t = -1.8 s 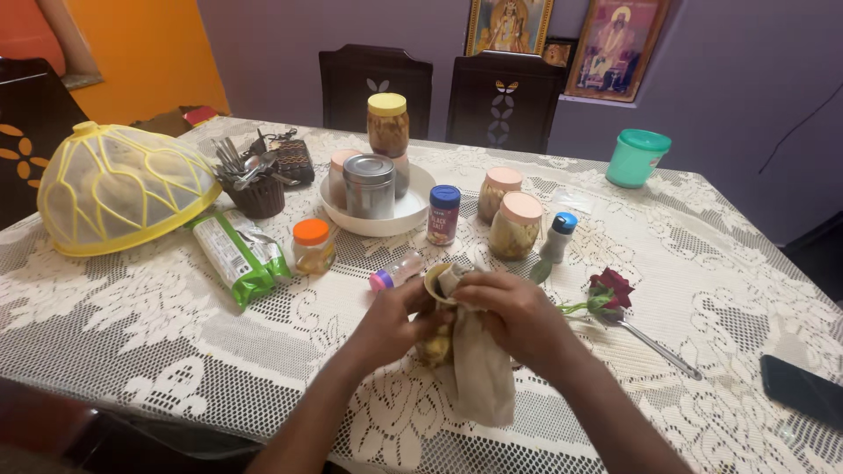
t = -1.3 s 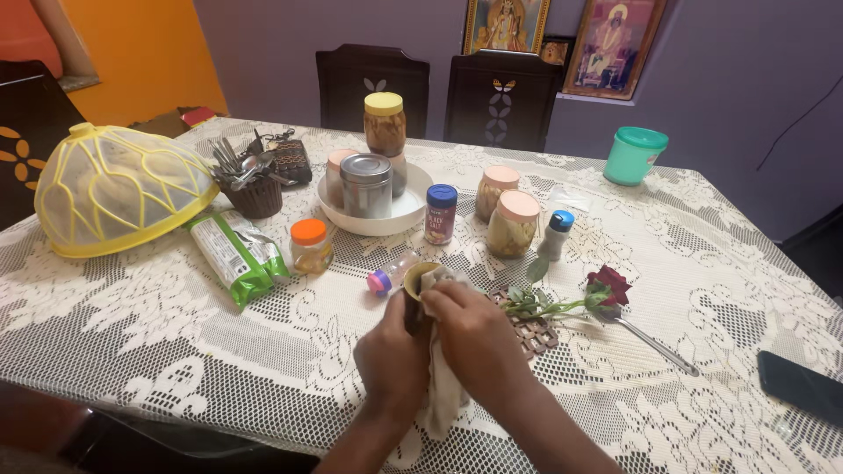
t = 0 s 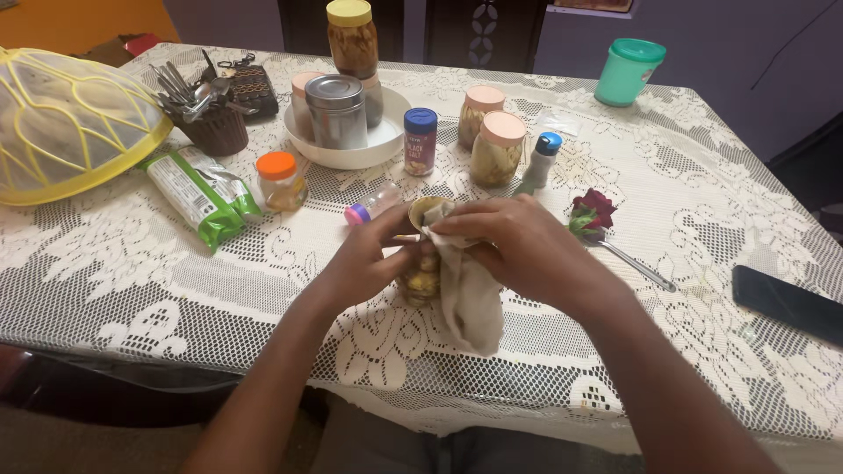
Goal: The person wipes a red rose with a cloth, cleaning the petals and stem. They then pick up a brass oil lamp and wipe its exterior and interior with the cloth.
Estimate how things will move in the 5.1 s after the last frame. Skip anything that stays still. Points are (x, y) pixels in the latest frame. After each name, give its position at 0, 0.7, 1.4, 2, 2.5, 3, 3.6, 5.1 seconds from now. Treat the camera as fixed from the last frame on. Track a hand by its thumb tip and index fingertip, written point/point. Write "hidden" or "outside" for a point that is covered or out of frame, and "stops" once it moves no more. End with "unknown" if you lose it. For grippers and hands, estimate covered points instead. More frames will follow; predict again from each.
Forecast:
brass vase: (423, 257) (415, 232) (414, 242) (380, 238) (398, 231) (396, 238) (406, 225) (453, 235)
beige cloth: (469, 292) (452, 297) (463, 276) (441, 278) (451, 270) (446, 275) (460, 274) (482, 322)
left hand: (416, 254)/(429, 204) (437, 247)/(416, 219) (428, 249)/(407, 205) (407, 238)/(378, 219) (415, 237)/(395, 214) (402, 247)/(397, 203) (424, 237)/(398, 208) (459, 262)/(443, 242)
right hand: (454, 251)/(431, 232) (447, 249)/(429, 222) (454, 241)/(428, 220) (414, 244)/(399, 224) (424, 231)/(410, 217) (427, 230)/(406, 218) (431, 233)/(416, 226) (455, 260)/(452, 248)

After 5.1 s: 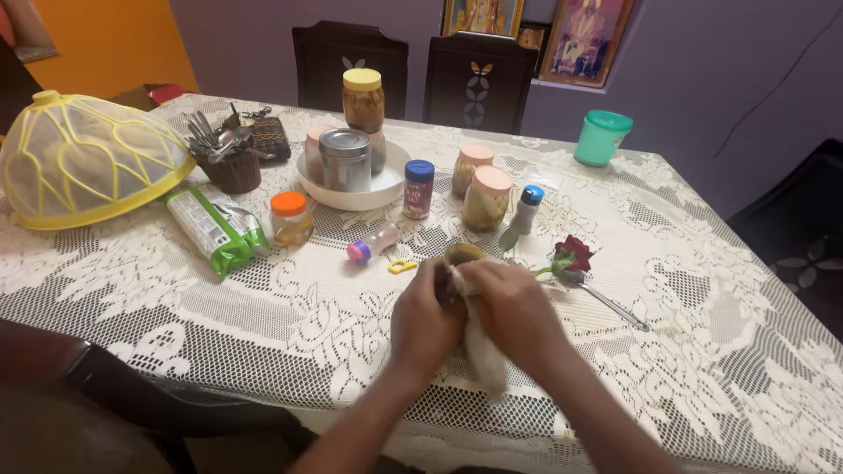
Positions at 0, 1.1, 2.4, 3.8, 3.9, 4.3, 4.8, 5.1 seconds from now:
brass vase: (456, 270) (445, 285) (457, 277) (438, 289) (437, 289) stops
beige cloth: (482, 342) (495, 319) (496, 319) (495, 304) (496, 302) (495, 310) (492, 316) (479, 311)
left hand: (461, 294)/(447, 276) (468, 295)/(467, 256) (468, 295)/(475, 265) (456, 291)/(459, 263) (456, 300)/(461, 278) (456, 299)/(458, 271) (456, 300)/(460, 268) (456, 300)/(458, 275)
right hand: (459, 289)/(456, 278) (465, 284)/(447, 273) (479, 279)/(466, 262) (435, 247)/(432, 241) (431, 249)/(428, 247) (446, 249)/(443, 252) (440, 249)/(435, 241) (443, 266)/(420, 252)

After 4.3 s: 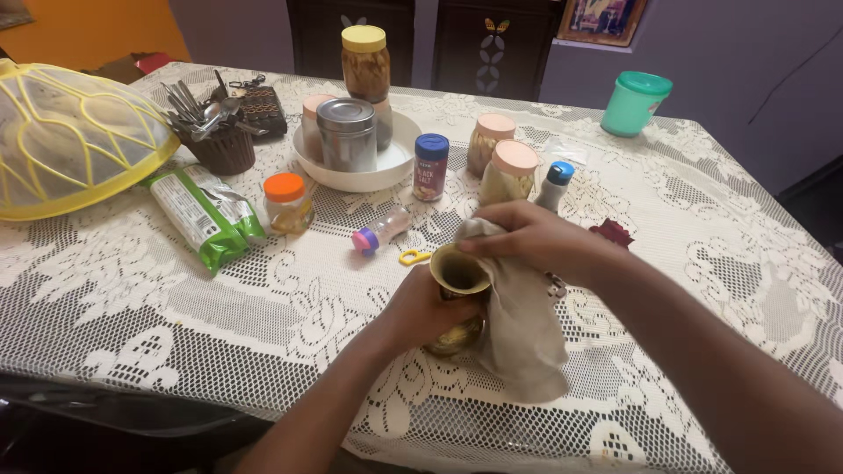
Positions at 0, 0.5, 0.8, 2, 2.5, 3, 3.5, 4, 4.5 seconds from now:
brass vase: (457, 296) (457, 299) (451, 301) (452, 284) (448, 273) (454, 285) (452, 286) (462, 286) (447, 279)
beige cloth: (523, 323) (519, 329) (508, 328) (489, 344) (486, 337) (477, 338) (481, 339) (508, 321) (475, 305)
left hand: (477, 307)/(479, 274) (476, 308)/(481, 270) (476, 307)/(479, 278) (472, 296)/(459, 292) (480, 293)/(467, 283) (478, 294)/(467, 289) (476, 296)/(467, 284) (481, 291)/(467, 280) (481, 296)/(470, 286)
right hand: (467, 250)/(462, 251) (460, 249)/(453, 239) (465, 273)/(439, 254) (462, 271)/(441, 253) (474, 295)/(437, 280) (474, 295)/(433, 276) (477, 292)/(430, 273) (514, 302)/(504, 287) (473, 282)/(452, 263)

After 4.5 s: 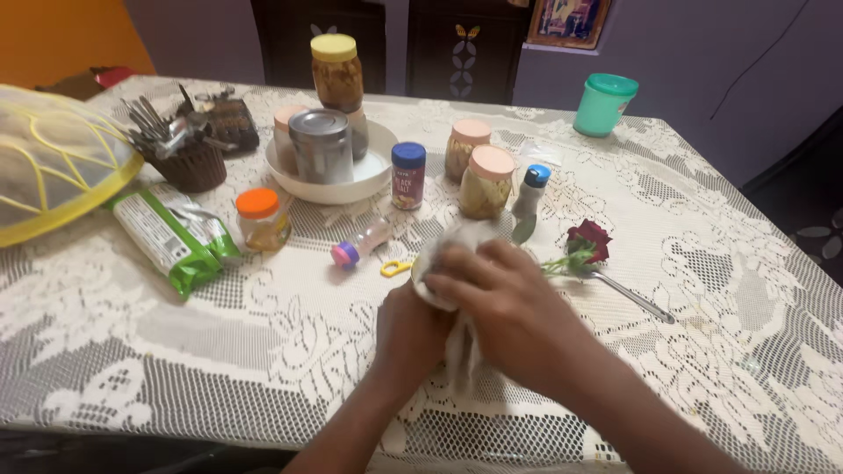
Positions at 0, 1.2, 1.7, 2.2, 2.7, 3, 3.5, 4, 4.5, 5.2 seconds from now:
brass vase: (432, 287) (436, 298) (475, 225) (497, 246) (493, 232) (488, 225) (480, 252) (485, 235) (490, 223) (512, 222)
beige cloth: (461, 316) (458, 343) (511, 257) (540, 258) (525, 261) (516, 263) (518, 271) (506, 276) (511, 271) (486, 268)
left hand: (467, 303)/(456, 293) (452, 367)/(446, 296) (507, 275)/(443, 204) (466, 243)/(510, 246) (500, 277)/(498, 257) (486, 265)/(470, 225) (481, 272)/(464, 234) (501, 280)/(472, 225) (494, 248)/(474, 215) (479, 246)/(480, 217)
right hand: (458, 292)/(435, 273) (441, 306)/(438, 271) (519, 186)/(498, 185) (511, 173)/(494, 178) (511, 187)/(497, 181) (507, 189)/(503, 188) (495, 199)/(478, 195) (513, 195)/(510, 186) (522, 188)/(518, 179) (530, 193)/(506, 192)

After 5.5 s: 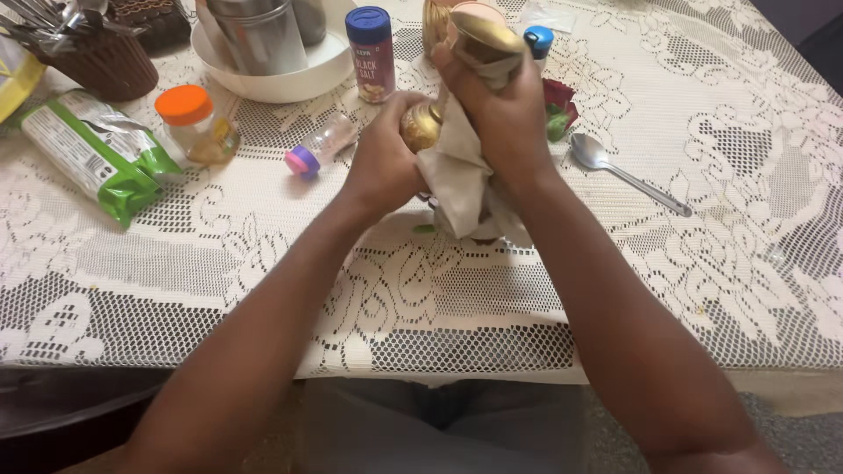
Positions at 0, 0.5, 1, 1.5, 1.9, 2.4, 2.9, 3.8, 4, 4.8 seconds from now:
brass vase: (441, 105) (492, 59) (473, 51) (481, 39) (493, 35) (484, 18) (485, 53) (500, 32) (441, 104) (522, 33)
beige cloth: (461, 178) (439, 178) (431, 184) (410, 174) (445, 179) (415, 161) (455, 191) (416, 176) (448, 195) (446, 133)
left hand: (456, 162)/(432, 112) (452, 168)/(447, 83) (448, 172)/(452, 101) (447, 164)/(461, 98) (452, 144)/(440, 89) (423, 136)/(434, 54) (461, 133)/(456, 130) (447, 146)/(452, 93) (443, 128)/(444, 116) (414, 106)/(424, 80)
right hand: (449, 58)/(465, 38) (456, 41)/(473, 26) (461, 51)/(450, 54) (492, 35)/(448, 40) (473, 32)/(473, 26) (498, 22)/(452, 44) (474, 54)/(461, 56) (479, 31)/(468, 34) (469, 39)/(460, 47) (527, 30)/(493, 73)

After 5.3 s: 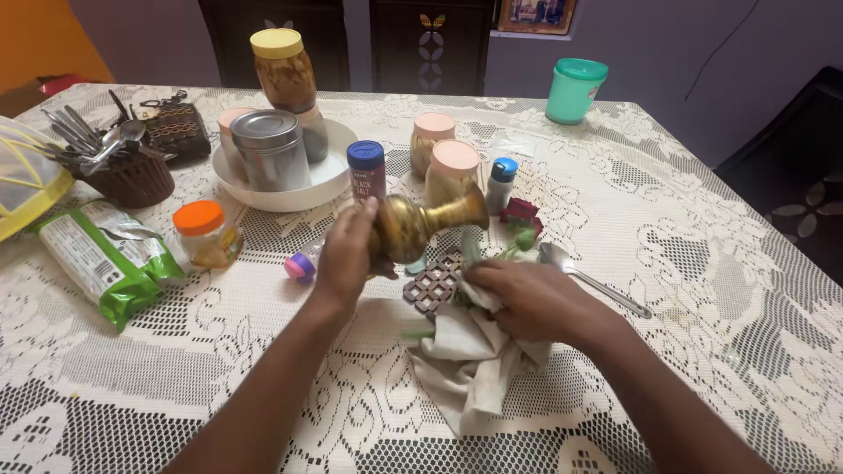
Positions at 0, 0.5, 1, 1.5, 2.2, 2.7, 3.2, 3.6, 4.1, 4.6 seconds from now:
brass vase: (415, 224) (448, 249) (419, 272) (476, 253) (443, 271) (450, 269) (483, 266) (483, 266) (453, 267) (449, 273)
beige cloth: (477, 355) (543, 330) (477, 341) (472, 359) (452, 317) (451, 314) (486, 385) (485, 390) (474, 361) (508, 375)
red rose with stem: (519, 230) (534, 270) (584, 273) stops
left hand: (368, 203)/(385, 219) (408, 227)/(406, 247) (418, 257)/(414, 229) (402, 244)/(400, 248) (408, 250)/(406, 257) (403, 243)/(405, 254) (408, 246)/(412, 261) (413, 248)/(412, 261) (406, 246)/(412, 266) (428, 264)/(425, 257)
right hand: (481, 304)/(459, 279) (579, 299)/(549, 267) (442, 276)/(435, 231) (427, 290)/(420, 233) (446, 332)/(455, 262) (448, 330)/(460, 270) (440, 305)/(433, 245) (433, 306)/(425, 244) (462, 338)/(469, 280) (449, 308)/(462, 257)

